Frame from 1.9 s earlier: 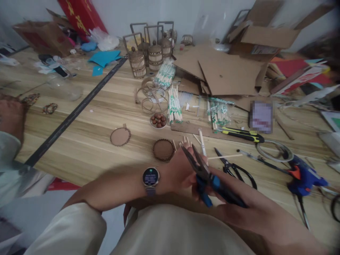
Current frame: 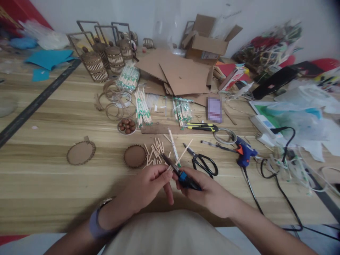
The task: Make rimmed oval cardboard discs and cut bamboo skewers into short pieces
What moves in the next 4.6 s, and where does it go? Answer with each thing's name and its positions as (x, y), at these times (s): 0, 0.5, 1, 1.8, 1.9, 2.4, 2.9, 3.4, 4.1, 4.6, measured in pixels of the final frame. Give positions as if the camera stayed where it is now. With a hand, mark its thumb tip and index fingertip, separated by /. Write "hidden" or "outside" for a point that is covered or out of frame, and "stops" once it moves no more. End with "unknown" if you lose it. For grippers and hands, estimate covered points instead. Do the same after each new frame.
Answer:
blue-handled pliers: (181, 176) (179, 175) (179, 173) (176, 160) (177, 159) (174, 155) (176, 160) (172, 156) (168, 153) (177, 161)
bunch of short bamboo pieces: (169, 169) (167, 169) (168, 167) hidden hidden hidden (165, 161) (163, 161) hidden hidden
left hand: (175, 169)/(178, 186) (171, 169)/(172, 182) (172, 167)/(170, 180) (158, 167)/(162, 169) (157, 164)/(160, 167) (158, 163)/(159, 167) (168, 159)/(166, 169) (171, 160)/(169, 172) (167, 158)/(167, 161) unknown
right hand: (186, 194)/(179, 187) (185, 195)/(174, 184) (183, 191)/(177, 185) (176, 164)/(174, 159) (176, 163)/(175, 159) (173, 158)/(173, 157) (176, 165)/(172, 160) (170, 160)/(166, 150) (165, 163)/(167, 144) (167, 170)/(171, 156)

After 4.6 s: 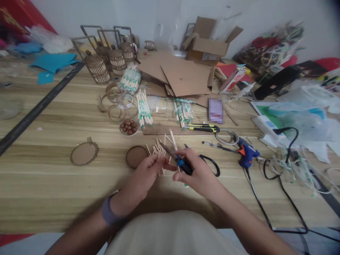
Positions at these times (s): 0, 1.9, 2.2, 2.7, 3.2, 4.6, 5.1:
blue-handled pliers: (178, 161) (184, 174) (184, 175) (183, 175) (183, 176) (174, 158) (172, 163)
bunch of short bamboo pieces: hidden (171, 169) (172, 170) (170, 170) (171, 171) (162, 166) (162, 162)
right hand: (169, 170)/(172, 156) (183, 189)/(182, 185) (180, 187)/(182, 184) (180, 189)/(179, 184) (180, 187)/(180, 184) (171, 164)/(175, 162) (173, 167)/(171, 165)

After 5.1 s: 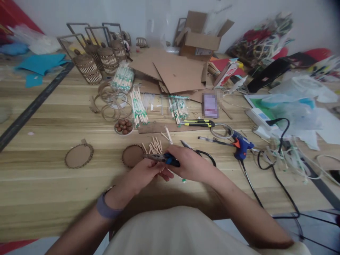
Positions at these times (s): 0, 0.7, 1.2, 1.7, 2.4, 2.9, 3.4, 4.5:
blue-handled pliers: (167, 159) (170, 154) (168, 155) (188, 171) (181, 173) (192, 173) (222, 172) (212, 152)
bunch of short bamboo pieces: (158, 159) (158, 154) (157, 158) (163, 163) (167, 169) (181, 166) (209, 162) hidden
left hand: (169, 163)/(170, 175) (166, 153)/(166, 161) (166, 157)/(166, 163) (168, 165)/(171, 175) (174, 170)/(173, 185) (184, 170)/(177, 181) (207, 166)/(211, 172) (151, 149)/(153, 144)
right hand: (169, 164)/(167, 161) (163, 164)/(163, 142) (162, 165)/(161, 143) (186, 183)/(182, 179) (182, 186)/(177, 182) (191, 185)/(189, 182) (210, 176)/(214, 179) (206, 155)/(210, 157)

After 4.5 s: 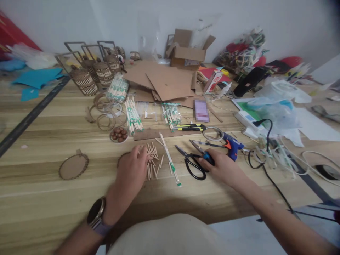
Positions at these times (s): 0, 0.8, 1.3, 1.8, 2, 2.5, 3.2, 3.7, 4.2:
blue-handled pliers: (205, 155) (167, 147) (177, 139) (189, 135) (176, 145) (166, 160) (226, 164) (297, 142) (170, 170)
green-printed skewer wrapper: (170, 160) (160, 140) (163, 147) (170, 149) (163, 155) (172, 186) (256, 200) hidden hidden
bamboo skewer: hidden hidden hidden hidden hidden (153, 156) (117, 141) (142, 160) (151, 160)
bamboo skewer: hidden hidden hidden hidden hidden hidden (91, 132) (119, 141) (167, 181)
right hand: (200, 158)/(204, 160) (169, 150)/(171, 151) (168, 142)/(172, 148) (177, 133)/(181, 144) (167, 143)/(172, 154) (159, 164)/(167, 169) (220, 165)/(219, 168) (291, 142)/(298, 146) (165, 176)/(171, 180)

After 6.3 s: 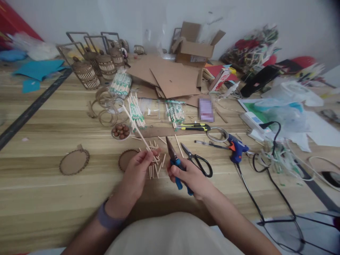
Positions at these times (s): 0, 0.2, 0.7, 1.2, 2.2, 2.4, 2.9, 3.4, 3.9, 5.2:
blue-handled pliers: (177, 164) (171, 173) (179, 170) (188, 172) (182, 173) (182, 173) (183, 174) (182, 175) (181, 174) (177, 159)
bamboo skewer: (139, 132) (156, 138) (155, 123) (167, 139) (180, 156) (180, 156) (180, 156) (182, 154) (180, 154) (200, 143)
left hand: (159, 151)/(158, 155) (169, 158)/(167, 165) (168, 139)/(168, 142) (174, 158)/(170, 162) (182, 175)/(178, 184) (182, 175)/(178, 184) (183, 174)/(180, 186) (180, 174)/(177, 183) (179, 173)/(174, 184) (158, 166)/(162, 168)
right hand: (167, 169)/(170, 171) (170, 166)/(164, 175) (180, 175)/(173, 175) (184, 181)/(180, 178) (183, 188)/(176, 182) (184, 187)/(176, 181) (184, 190)/(180, 185) (185, 187)/(180, 183) (183, 189)/(177, 182) (173, 162)/(177, 161)

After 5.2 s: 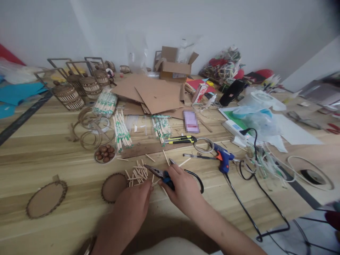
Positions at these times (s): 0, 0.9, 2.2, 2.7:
blue-handled pliers: (165, 178) (168, 182) (154, 184) (176, 197)
bamboo skewer: (184, 163) (184, 163) (143, 161) (149, 173)
left hand: (146, 188)/(151, 190) (148, 188)/(145, 202) (152, 181)/(150, 184) (152, 188)/(154, 193)
right hand: (162, 181)/(165, 180) (163, 188)/(168, 189) (148, 195)/(150, 170) (173, 211)/(170, 206)

